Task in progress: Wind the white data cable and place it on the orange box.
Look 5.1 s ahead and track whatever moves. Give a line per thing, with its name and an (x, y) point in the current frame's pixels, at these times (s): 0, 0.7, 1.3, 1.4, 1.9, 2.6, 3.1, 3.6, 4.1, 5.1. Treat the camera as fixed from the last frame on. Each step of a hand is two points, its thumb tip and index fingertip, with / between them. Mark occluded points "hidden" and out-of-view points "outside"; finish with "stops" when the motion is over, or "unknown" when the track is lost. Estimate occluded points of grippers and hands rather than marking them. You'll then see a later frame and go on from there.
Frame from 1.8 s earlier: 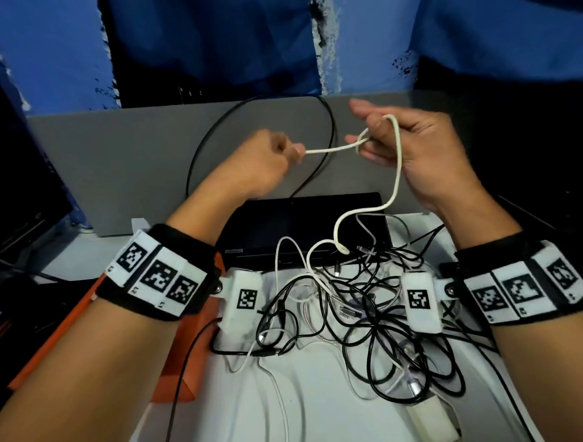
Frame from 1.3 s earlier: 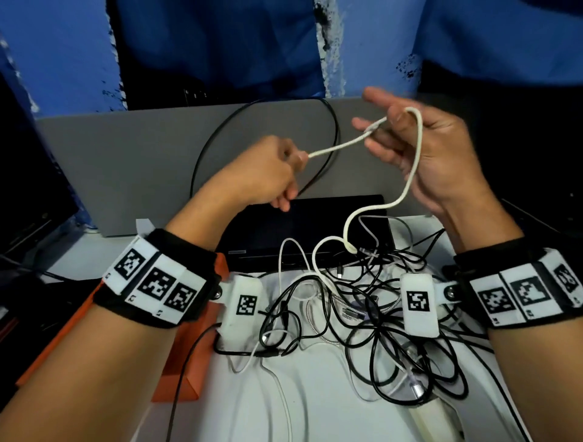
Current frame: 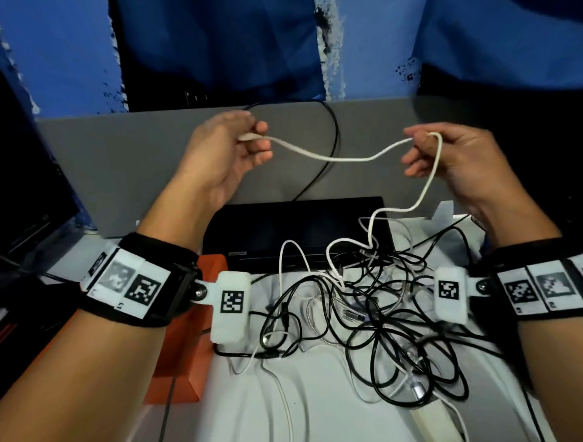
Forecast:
white data cable: (405, 144) (356, 198) (308, 171) (307, 163) (301, 143) (282, 183) (315, 183) (318, 167) (310, 172) (306, 172)
left hand: (250, 121)/(253, 119) (296, 164)/(303, 148) (301, 175)/(312, 195) (295, 163)/(306, 186) (287, 163)/(313, 164) (272, 137)/(290, 132) (311, 188)/(318, 206) (307, 161)/(317, 183) (293, 149)/(322, 151) (301, 174)/(319, 184)
right hand: (415, 134)/(406, 132) (339, 166)/(327, 167) (315, 165)/(309, 173) (313, 164)/(309, 173) (328, 158)/(315, 154) (299, 202)/(290, 202) (318, 171)/(319, 180) (322, 153)/(317, 173) (326, 152)/(309, 170) (319, 148)/(316, 176)

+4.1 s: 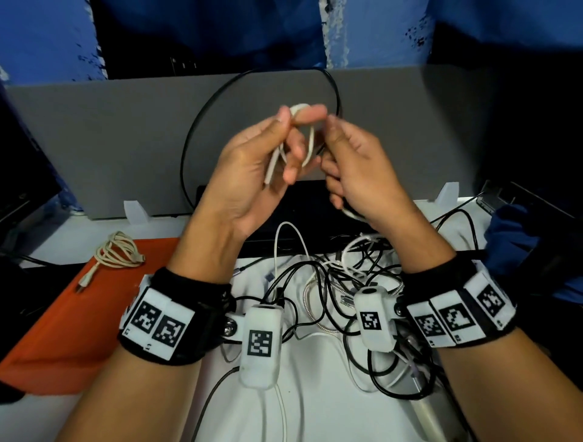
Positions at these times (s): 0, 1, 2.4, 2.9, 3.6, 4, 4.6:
white data cable: (308, 144) (303, 143) (293, 166) (294, 162) (293, 137) (272, 110) (294, 151)
left hand: (289, 116)/(322, 120) (298, 146)/(318, 157) (292, 157)/(314, 178) (295, 143)/(313, 172) (286, 109)/(322, 100) (279, 124)/(295, 112) (289, 134)/(319, 170)
right hand: (326, 122)/(307, 143) (319, 115)/(315, 148) (311, 144)/(311, 153) (303, 125)/(303, 164) (327, 117)/(310, 118) (274, 192)/(286, 211) (308, 118)/(310, 163)

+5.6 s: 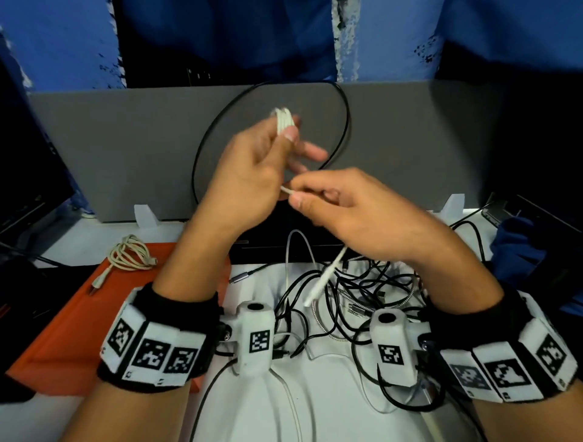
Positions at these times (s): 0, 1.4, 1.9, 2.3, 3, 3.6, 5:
white data cable: (284, 123) (312, 109) (314, 111) (328, 113) (316, 146) (329, 137) (331, 150)
left hand: (290, 128)/(307, 130) (301, 104)/(338, 117) (295, 111)/(330, 125) (310, 110)/(332, 133) (310, 127)/(303, 155) (312, 161)/(311, 167) (323, 122)/(334, 145)
right hand: (292, 198)/(300, 217) (333, 126)/(323, 155) (343, 116)/(315, 143) (343, 114)/(328, 143) (335, 127)/(328, 158) (350, 114)/(344, 154) (344, 117)/(339, 155)

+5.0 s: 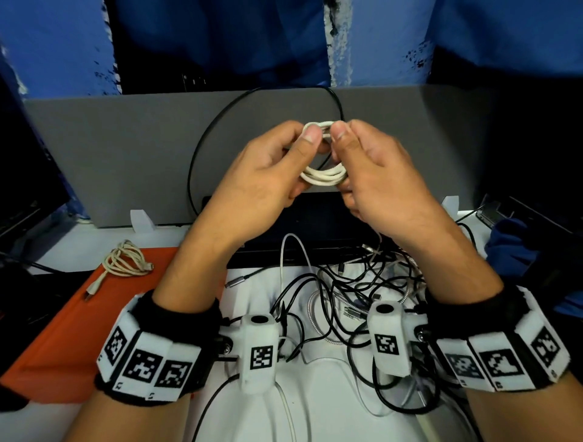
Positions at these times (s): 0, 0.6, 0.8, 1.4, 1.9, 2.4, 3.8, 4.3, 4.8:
white data cable: (322, 155) (309, 141) (333, 143) (325, 130) (304, 144) (299, 141) (282, 154) (186, 224) (160, 254)
left hand: (314, 128)/(325, 150) (293, 118)/(314, 127) (310, 125)/(336, 145) (303, 114)/(320, 112) (284, 123)/(299, 131) (284, 145)/(293, 138) (270, 145)/(272, 141) (196, 217)/(188, 212) (163, 241)/(162, 238)
right hand: (334, 123)/(330, 160) (339, 157)/(331, 161) (357, 125)/(347, 127) (361, 95)/(319, 140) (323, 168)/(301, 158) (327, 154)/(310, 149) (314, 167)/(298, 170) (324, 209)/(310, 202) (335, 225)/(332, 222)

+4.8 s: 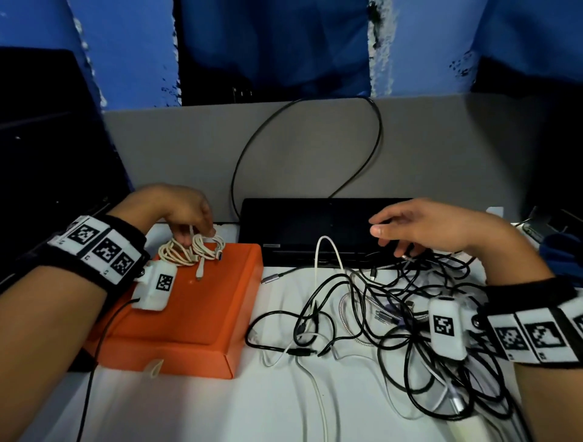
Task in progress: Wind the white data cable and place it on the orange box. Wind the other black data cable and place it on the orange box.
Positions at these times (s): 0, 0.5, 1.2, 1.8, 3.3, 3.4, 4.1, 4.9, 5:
white data cable: (207, 248) (220, 238) stops
black data cable: hidden (386, 290) (367, 161) (389, 177) (364, 154) (362, 140) (408, 254) (365, 166) (363, 157)
left hand: (208, 236)/(207, 234) (361, 302)/(363, 276) (329, 156)/(335, 171) (361, 173)/(370, 176) (343, 141)/(343, 167) (346, 138)/(341, 169) (339, 236)/(311, 250) (364, 191)/(367, 202) (358, 165)/(363, 180)
right hand: (370, 229)/(366, 226) (402, 300)/(398, 279) (371, 163)/(360, 147) (366, 160)/(358, 163) (349, 158)/(340, 156) (353, 140)/(348, 147) (415, 242)/(401, 260) (380, 148)/(384, 150) (377, 144)/(385, 142)

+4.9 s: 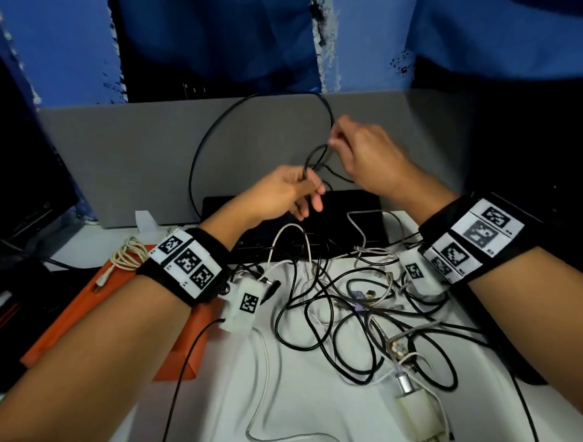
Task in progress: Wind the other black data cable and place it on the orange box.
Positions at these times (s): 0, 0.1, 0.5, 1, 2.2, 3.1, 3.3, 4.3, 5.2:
black data cable: (316, 159) (314, 150) (338, 134) (292, 147) (290, 151) (297, 174) (296, 174) (300, 162) (290, 148)
left hand: (317, 184)/(320, 194) (309, 158)/(315, 172) (311, 193)/(296, 214) (307, 146)/(302, 171) (276, 163)/(292, 165) (293, 178)/(308, 195) (298, 176)/(303, 193) (296, 167)/(305, 195) (285, 136)/(305, 124)
right hand: (329, 141)/(333, 143) (325, 137)/(334, 136) (432, 17)/(427, 49) (298, 144)/(284, 129) (308, 165)/(309, 171) (302, 168)/(296, 161) (305, 160)/(305, 175) (304, 160)/(297, 155) (296, 189)/(301, 201)

